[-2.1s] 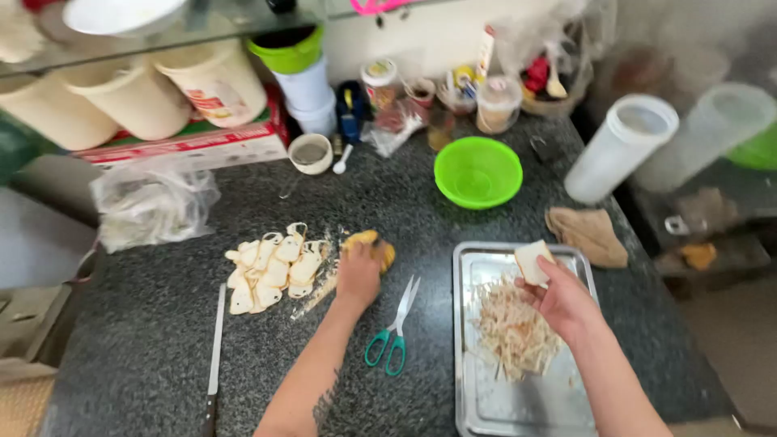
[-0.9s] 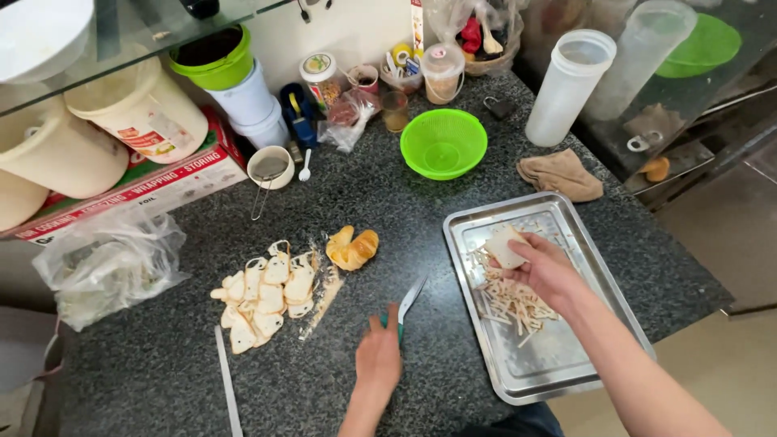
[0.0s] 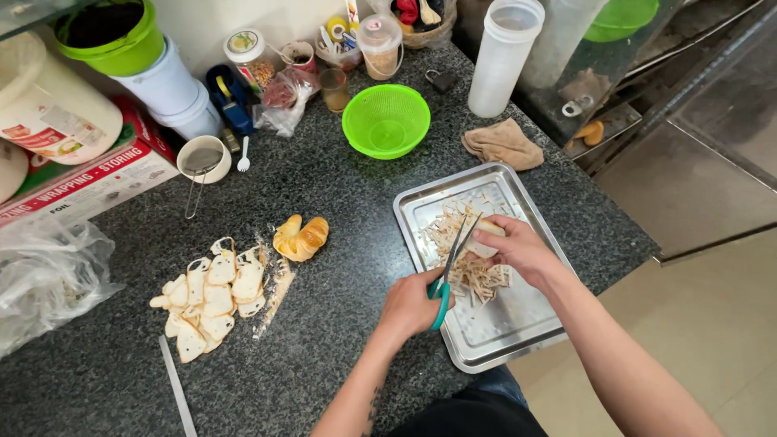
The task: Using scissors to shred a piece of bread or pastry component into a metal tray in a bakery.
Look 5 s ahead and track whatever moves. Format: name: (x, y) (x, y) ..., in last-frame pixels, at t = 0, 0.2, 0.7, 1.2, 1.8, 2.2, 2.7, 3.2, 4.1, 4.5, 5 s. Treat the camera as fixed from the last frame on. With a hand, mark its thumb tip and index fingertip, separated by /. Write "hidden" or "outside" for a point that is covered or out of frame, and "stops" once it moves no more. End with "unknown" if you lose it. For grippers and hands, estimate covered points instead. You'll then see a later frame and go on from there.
small stack of white bread slices: (484, 238) (481, 238) (482, 241) (481, 250) (478, 258) (485, 245) (484, 246) (480, 252) (488, 239) (488, 243) (482, 248)
left hand: (455, 295)/(444, 274) (453, 295)/(439, 272) (457, 294)/(447, 274) (457, 295)/(455, 282) (459, 295)/(454, 288) (458, 300)/(448, 279) (459, 298)/(457, 286) (467, 288)/(460, 283) (467, 293)/(456, 275) (465, 292)/(457, 286) (466, 285)/(457, 284)
right hand: (470, 232)/(474, 228) (466, 233)/(469, 231) (466, 233)/(469, 232) (468, 244)/(472, 245) (465, 252)/(470, 255) (471, 239)/(475, 239) (473, 239)/(476, 240) (467, 247)/(470, 249) (475, 236)/(479, 234) (474, 237)/(477, 236) (469, 246)/(473, 246)

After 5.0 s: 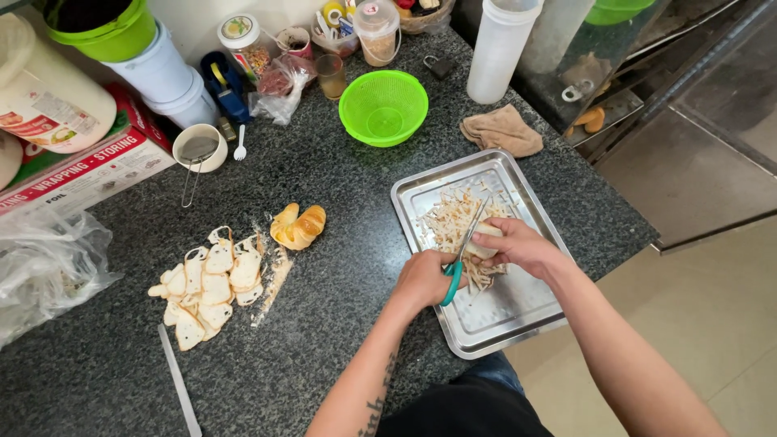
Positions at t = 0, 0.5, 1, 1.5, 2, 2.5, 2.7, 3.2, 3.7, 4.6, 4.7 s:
small stack of white bread slices: (486, 239) (494, 223) (493, 225) (491, 232) (487, 237) (495, 222) (493, 223) (493, 228) (490, 234) (494, 221) (494, 220)
left hand: (469, 277)/(460, 276) (466, 280)/(453, 262) (468, 280)/(463, 270) (472, 278)/(462, 277) (471, 276)/(461, 275) (472, 279)/(459, 256) (468, 279)/(460, 261) (472, 275)/(466, 265) (473, 274)/(464, 271) (470, 278)/(462, 261) (471, 279)/(463, 261)
right hand: (472, 237)/(476, 237) (486, 221)/(491, 220) (481, 222)/(483, 219) (477, 229)/(480, 229) (474, 235)/(478, 235) (481, 218)/(485, 217) (482, 217)/(485, 218) (480, 226)/(483, 226) (478, 232)/(481, 232) (485, 218)/(486, 218) (485, 217)/(487, 217)

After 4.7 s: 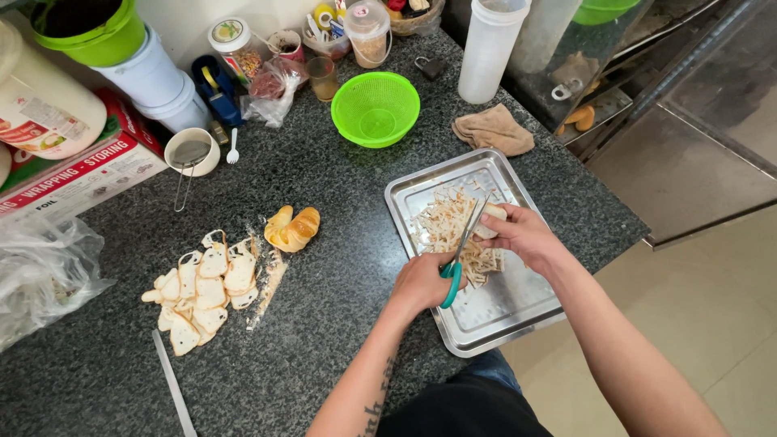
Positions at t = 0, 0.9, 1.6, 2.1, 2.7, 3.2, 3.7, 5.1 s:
small stack of white bread slices: (489, 221) (482, 235) (493, 221) (489, 222) (488, 223) (482, 233) (489, 223) (481, 230)
right hand: (481, 218)/(483, 218) (470, 233)/(473, 233) (484, 218)/(485, 216) (480, 221)/(482, 220) (480, 221)/(481, 220) (472, 233)/(474, 232) (484, 221)/(483, 219) (473, 230)/(475, 229)

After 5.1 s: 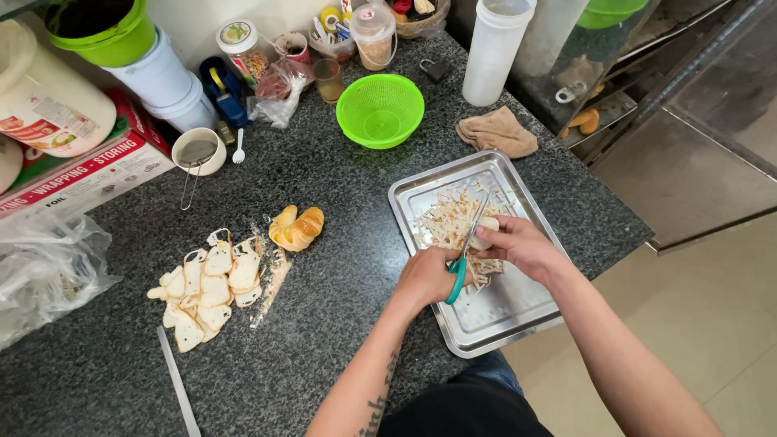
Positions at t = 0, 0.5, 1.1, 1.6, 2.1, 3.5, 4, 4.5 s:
right hand: (477, 230)/(478, 229) (482, 222)/(483, 219) (486, 216)/(487, 214) (488, 216)/(487, 215) (480, 228)/(481, 226) (489, 214)/(489, 214) (481, 227)/(483, 227) (482, 228)/(484, 229)

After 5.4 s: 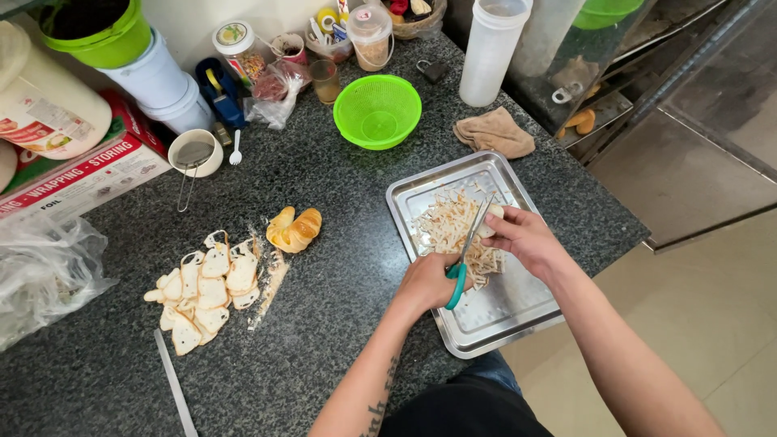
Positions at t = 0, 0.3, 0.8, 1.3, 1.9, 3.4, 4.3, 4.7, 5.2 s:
small stack of white bread slices: (490, 220) (489, 221) (481, 232) (489, 220) (489, 219) (493, 218) (486, 221) (478, 229) (488, 219)
right hand: (484, 215)/(484, 214) (483, 218)/(482, 217) (474, 229)/(476, 230) (484, 221)/(487, 217) (481, 218)/(483, 217) (490, 218)/(492, 217) (482, 220)/(483, 222) (474, 228)/(476, 229) (487, 218)/(490, 218)

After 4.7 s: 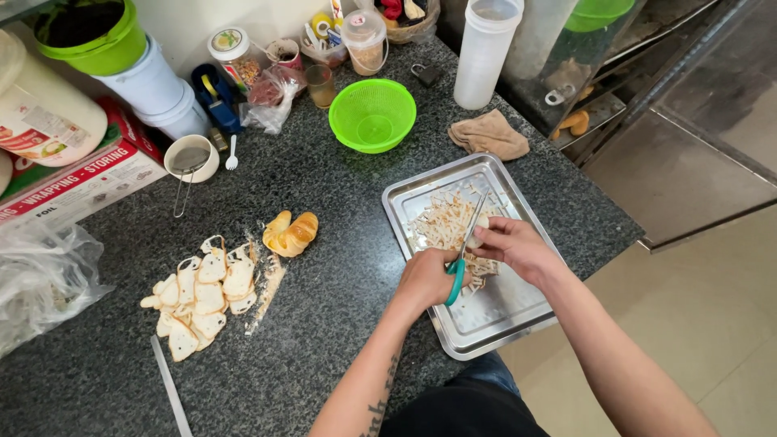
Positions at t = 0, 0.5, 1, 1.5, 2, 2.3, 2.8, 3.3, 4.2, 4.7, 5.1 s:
small stack of white bread slices: (478, 231) (488, 220) (491, 219) (487, 227) (481, 235) (482, 232) (494, 220) (492, 220) (482, 236) (489, 223) (495, 219)
right hand: (474, 229)/(476, 230) (486, 219)/(490, 219) (490, 215)/(490, 215) (486, 222)/(488, 226) (480, 226)/(480, 230) (482, 226)/(483, 227) (491, 212)/(493, 215) (490, 212)/(492, 217) (482, 227)/(485, 235) (488, 225)/(491, 225) (493, 215)/(496, 215)

